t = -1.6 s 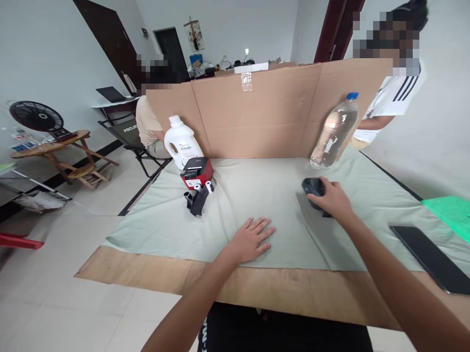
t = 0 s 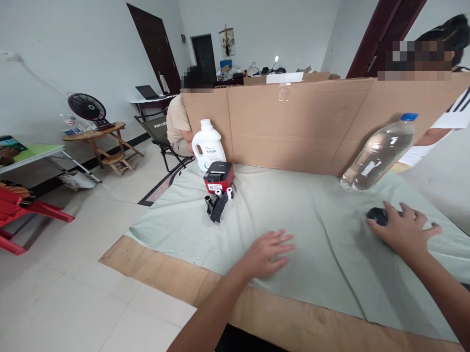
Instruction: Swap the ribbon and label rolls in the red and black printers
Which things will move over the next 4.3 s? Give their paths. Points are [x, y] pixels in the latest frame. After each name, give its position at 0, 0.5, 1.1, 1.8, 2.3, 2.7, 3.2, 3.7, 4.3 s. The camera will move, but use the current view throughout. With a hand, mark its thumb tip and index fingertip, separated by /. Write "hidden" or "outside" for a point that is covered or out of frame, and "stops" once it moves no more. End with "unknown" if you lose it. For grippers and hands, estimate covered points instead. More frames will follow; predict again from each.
black portable printer: [377, 216] [393, 231] stops
red printer with black lid: [219, 177] [219, 178] [235, 165] [290, 211] [288, 212] stops
left hand: [284, 256]/[290, 245] [206, 174]/[208, 176] [223, 169]/[226, 168] [274, 214]/[273, 204] [272, 216]/[271, 207] [272, 217]/[272, 207] [267, 217]/[274, 217] [273, 220]/[280, 217] [277, 222]/[279, 214]
right hand: [369, 214]/[378, 202] [229, 185]/[232, 176] [239, 177]/[248, 161] [294, 228]/[306, 210] [293, 231]/[306, 213] [292, 232]/[307, 213] [294, 233]/[301, 215] [298, 225]/[303, 201] [306, 208]/[297, 207]

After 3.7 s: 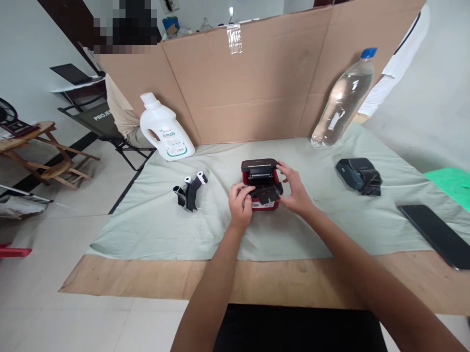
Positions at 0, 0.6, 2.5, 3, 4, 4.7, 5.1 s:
black ribbon roll with white core: [201, 180] [201, 180] [199, 181] [211, 179] [263, 185] [263, 188] [263, 193]
left hand: [247, 194]/[255, 189] [252, 195]/[253, 186] [251, 191]/[247, 187] [242, 188]/[240, 185] [267, 205]/[262, 192] [262, 207]/[266, 201] [266, 208]/[270, 206]
right hand: [273, 192]/[274, 166] [279, 174]/[270, 175] [196, 178]/[198, 173] [214, 173]/[214, 163] [267, 174]/[260, 171] [260, 175]/[257, 176] [271, 157]/[264, 147]

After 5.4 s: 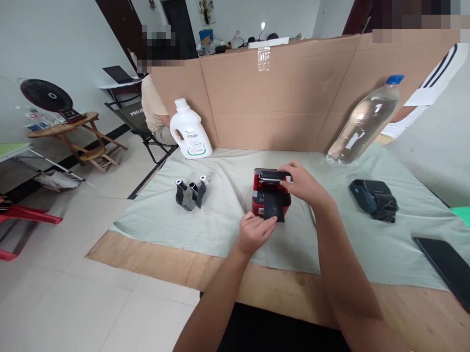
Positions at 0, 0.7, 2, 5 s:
red printer with black lid: [271, 192] [271, 192] [271, 192] [206, 160]
left hand: [272, 221]/[277, 219] [271, 221]/[273, 217] [258, 186]/[255, 184] [240, 210]/[246, 200]
right hand: [283, 181]/[276, 172] [280, 186]/[277, 174] [284, 189]/[279, 177] [365, 208]/[396, 200]

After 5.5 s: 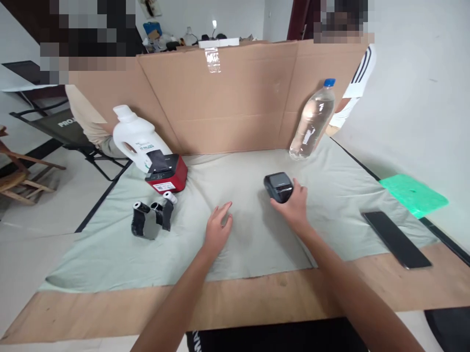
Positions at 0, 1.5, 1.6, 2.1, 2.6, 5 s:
black portable printer: [279, 187] [240, 209] [240, 209] [239, 208] [240, 206] [233, 205]
black ribbon roll with white core: [140, 217] [140, 217] [140, 217] [140, 217] [140, 217] [131, 220]
left hand: [229, 216]/[232, 204] [219, 222]/[232, 205] [219, 223]/[233, 204] [228, 214]/[231, 203] [235, 215]/[230, 203] unknown
right hand: [272, 200]/[294, 180] [240, 212]/[253, 194] [240, 212]/[252, 194] [247, 210]/[252, 197] [246, 193]/[241, 188] [126, 205]/[134, 205]

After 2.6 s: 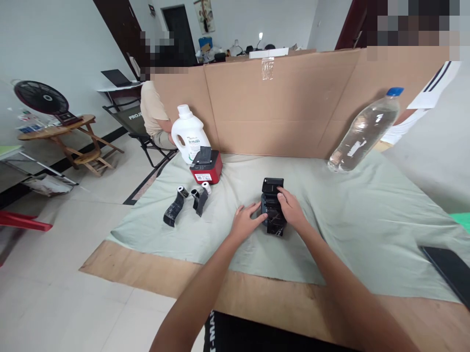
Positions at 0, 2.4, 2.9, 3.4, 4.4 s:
black ribbon roll with white core: [177, 202] [177, 199] [181, 207] [249, 201] [272, 212]
right hand: [280, 194]/[274, 189] [173, 186]/[178, 188] [174, 191]/[178, 188] [254, 189]/[253, 185] [277, 197]/[273, 196]

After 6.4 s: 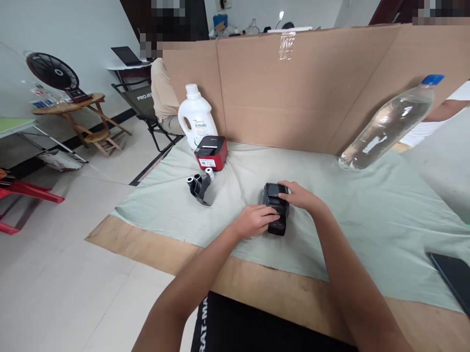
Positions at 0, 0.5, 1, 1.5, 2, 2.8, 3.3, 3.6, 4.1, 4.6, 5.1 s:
black portable printer: [276, 206] [276, 203] [276, 202] [275, 202] [273, 205] [378, 204] [385, 208] stops
red printer with black lid: [211, 154] [211, 154] [211, 154] [211, 154] [211, 154] [211, 154] [211, 154] [211, 154] [213, 150] [269, 176] [292, 199]
left hand: [268, 219]/[279, 218] [266, 195]/[265, 184] [270, 196]/[266, 182] [270, 195]/[265, 182] [266, 191]/[265, 183] [267, 200]/[273, 193] [258, 188]/[265, 182] [182, 159]/[184, 154] [202, 147]/[203, 143] [250, 180]/[252, 170] [276, 206]/[272, 193]
right hand: [279, 193]/[276, 185] [284, 196]/[278, 183] [285, 198]/[277, 183] [284, 196]/[278, 183] [266, 196]/[276, 184] [367, 199]/[386, 188] [331, 192]/[339, 170] [228, 167]/[233, 151] [202, 158]/[220, 139] [262, 195]/[281, 166] [287, 222]/[308, 192]

